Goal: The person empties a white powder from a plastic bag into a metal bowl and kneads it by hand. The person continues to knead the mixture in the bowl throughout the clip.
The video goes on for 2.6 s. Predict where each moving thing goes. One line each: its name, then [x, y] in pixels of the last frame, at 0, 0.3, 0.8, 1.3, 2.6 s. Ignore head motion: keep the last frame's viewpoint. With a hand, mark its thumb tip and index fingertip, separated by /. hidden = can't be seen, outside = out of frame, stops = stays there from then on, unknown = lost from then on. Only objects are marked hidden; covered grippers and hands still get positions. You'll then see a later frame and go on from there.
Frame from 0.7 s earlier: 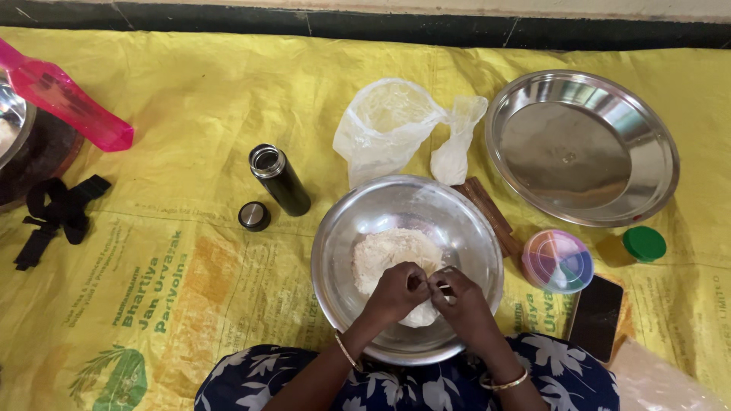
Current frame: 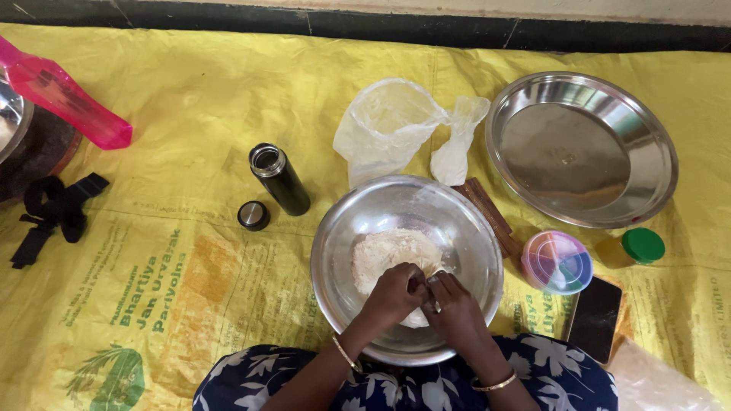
left hand: [423, 295]/[418, 287] [418, 281]/[420, 274] [425, 301]/[423, 289] [421, 288]/[421, 286] [427, 301]/[420, 294]

